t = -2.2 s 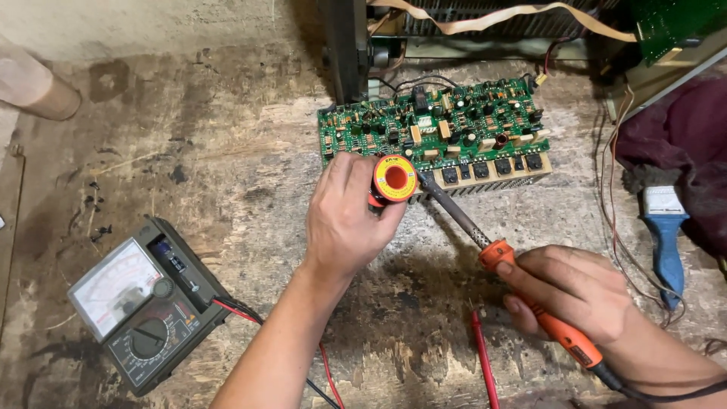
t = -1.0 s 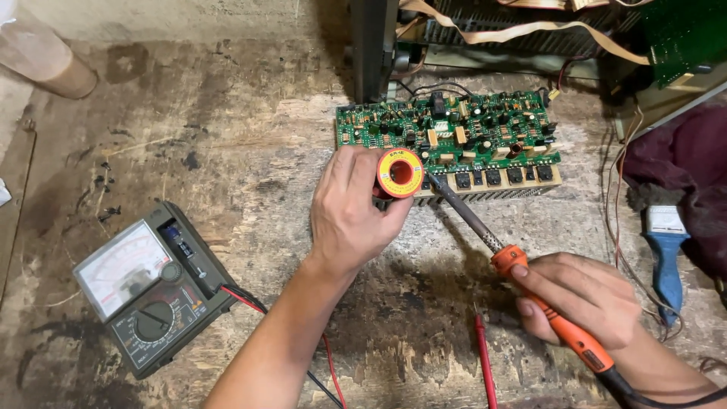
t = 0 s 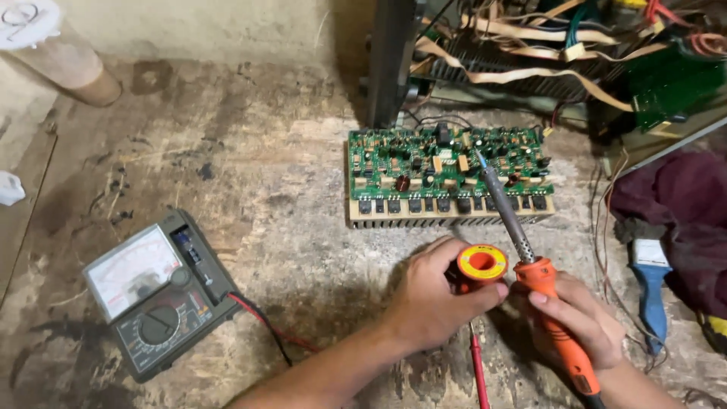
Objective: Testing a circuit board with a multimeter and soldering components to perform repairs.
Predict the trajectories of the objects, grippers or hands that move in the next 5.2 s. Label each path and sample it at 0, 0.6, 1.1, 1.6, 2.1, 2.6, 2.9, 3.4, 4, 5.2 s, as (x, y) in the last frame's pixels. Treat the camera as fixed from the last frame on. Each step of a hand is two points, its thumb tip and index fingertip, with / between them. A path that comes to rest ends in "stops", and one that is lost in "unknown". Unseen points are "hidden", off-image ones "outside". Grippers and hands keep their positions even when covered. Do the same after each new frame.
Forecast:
orange-handled soldering iron: (536, 276) (566, 266) (551, 258) (531, 265) (523, 273) (519, 279) (518, 278) (519, 278) (517, 277) (529, 276)
orange solder spool with yellow label: (480, 265) (476, 267) (394, 201) (398, 204) (401, 205) (399, 205) (400, 205) (401, 204) (401, 203) (379, 191)
left hand: (501, 290)/(486, 278) (484, 294)/(474, 263) (397, 218)/(378, 186) (399, 218)/(380, 190) (402, 222)/(383, 190) (402, 220)/(382, 196) (403, 218)/(380, 195) (401, 219)/(381, 193) (402, 217)/(382, 192) (390, 200)/(361, 172)
right hand: (532, 315)/(539, 295) (551, 283)/(565, 288) (593, 294)/(587, 259) (565, 297)/(557, 267) (550, 306)/(544, 277) (537, 315)/(536, 286) (538, 314)/(535, 285) (538, 314)/(535, 285) (536, 313)/(534, 282) (553, 315)/(547, 282)

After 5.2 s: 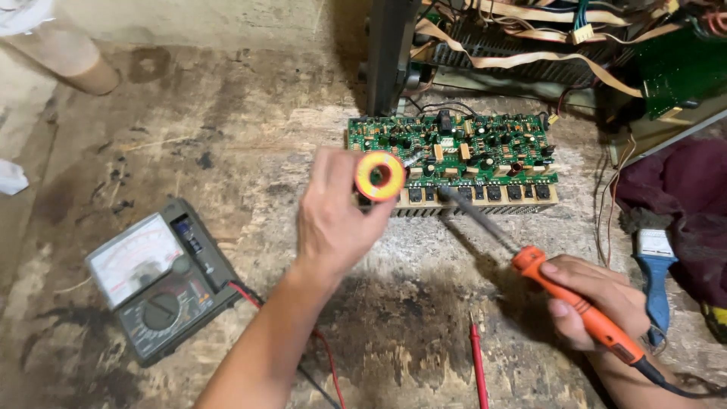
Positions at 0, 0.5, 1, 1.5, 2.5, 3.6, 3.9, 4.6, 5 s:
orange-handled soldering iron: (532, 264) (560, 221) (592, 172) (518, 191) (500, 197) stops
orange solder spool with yellow label: (378, 178) (270, 131) (300, 129) (319, 136) (320, 136) (358, 172) stops
left hand: (390, 187)/(360, 160) (306, 129)/(285, 130) (326, 139)/(304, 118) (342, 148)/(315, 131) (342, 149)/(316, 131) (362, 192)/(346, 156) stops
right hand: (556, 302)/(550, 270) outside (645, 172)/(613, 162) (548, 188)/(534, 182) (528, 194)/(519, 191) stops

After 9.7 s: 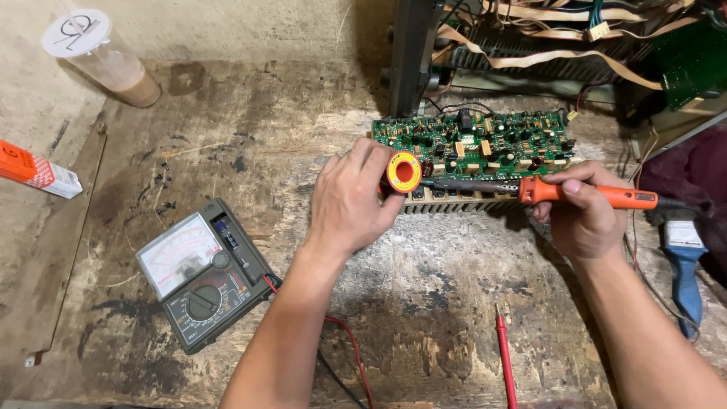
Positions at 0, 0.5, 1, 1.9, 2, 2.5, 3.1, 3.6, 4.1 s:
orange solder spool with yellow label: (402, 173) (403, 173) (410, 177) (413, 176) stops
left hand: (402, 183)/(388, 159) (400, 186)/(388, 162) (408, 189)/(396, 167) (410, 188)/(396, 164) (408, 186)/(394, 161) (412, 183)/(398, 161) (413, 190)/(402, 162) (411, 187)/(396, 159) (410, 188)/(399, 164)

